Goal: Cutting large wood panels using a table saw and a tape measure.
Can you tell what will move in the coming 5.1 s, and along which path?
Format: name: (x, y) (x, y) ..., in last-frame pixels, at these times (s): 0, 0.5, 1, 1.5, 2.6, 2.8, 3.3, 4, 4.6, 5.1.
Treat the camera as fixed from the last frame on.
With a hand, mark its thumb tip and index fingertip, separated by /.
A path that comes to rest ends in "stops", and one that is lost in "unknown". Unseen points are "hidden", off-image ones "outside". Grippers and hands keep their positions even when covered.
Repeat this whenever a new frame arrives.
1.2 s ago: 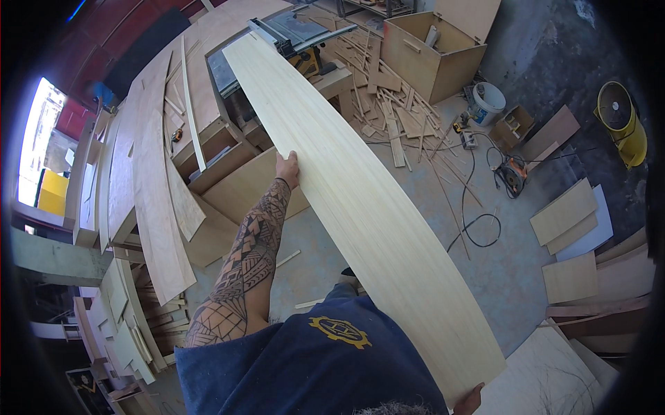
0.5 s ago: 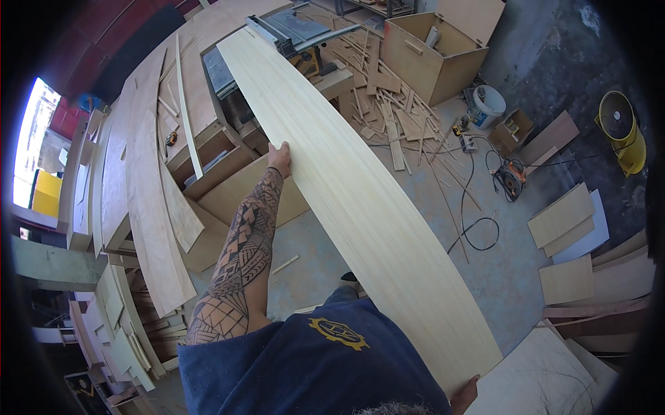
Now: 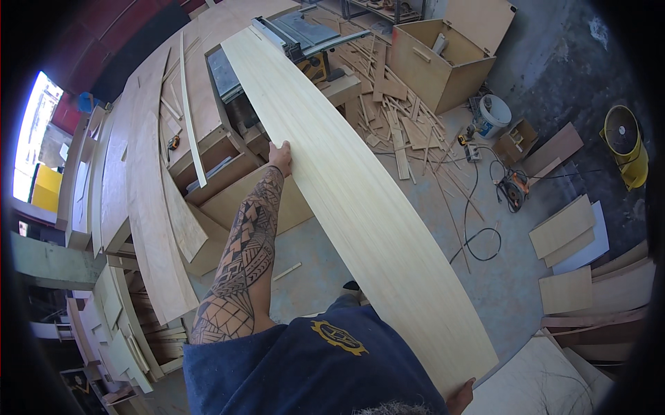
long pale plywood panel: (337, 171) (331, 149) (332, 138) (319, 126) (308, 116) (311, 106) (293, 95) (291, 97) (274, 74) (267, 59)
left hand: (292, 139)/(282, 141) (289, 127)/(275, 129) (290, 117)/(276, 122) (315, 168)/(295, 163) (286, 129)/(271, 127) (282, 113)/(267, 113) (269, 98)/(255, 100) (307, 162)/(284, 154) (278, 114)/(261, 111) (264, 92)/(248, 92)
right hand: (482, 386)/(469, 396) (482, 372)/(466, 384) (477, 363)/(463, 373) (472, 304)/(462, 315) (449, 312)/(435, 325) (437, 301)/(423, 306) (417, 269)/(405, 269) (391, 251)/(384, 252) (347, 183)/(347, 189) (322, 145)/(323, 154)

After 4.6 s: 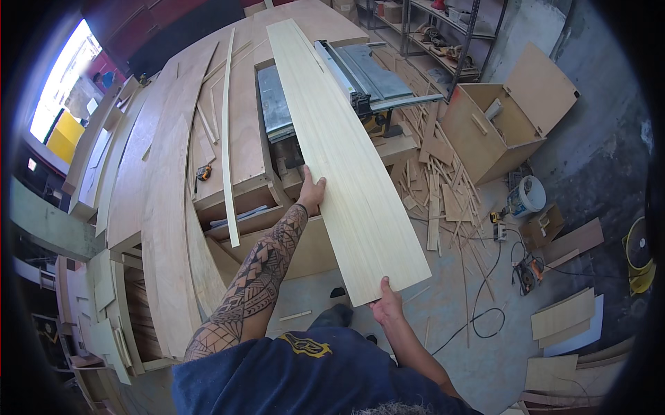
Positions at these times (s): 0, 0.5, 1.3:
long pale plywood panel: (331, 131) (324, 103) (323, 99)
left hand: (327, 178)/(307, 167) (313, 142)/(295, 135) (333, 210)/(309, 199)
right hand: (386, 277)/(382, 277) (368, 226)/(365, 232) (354, 211)/(350, 225)

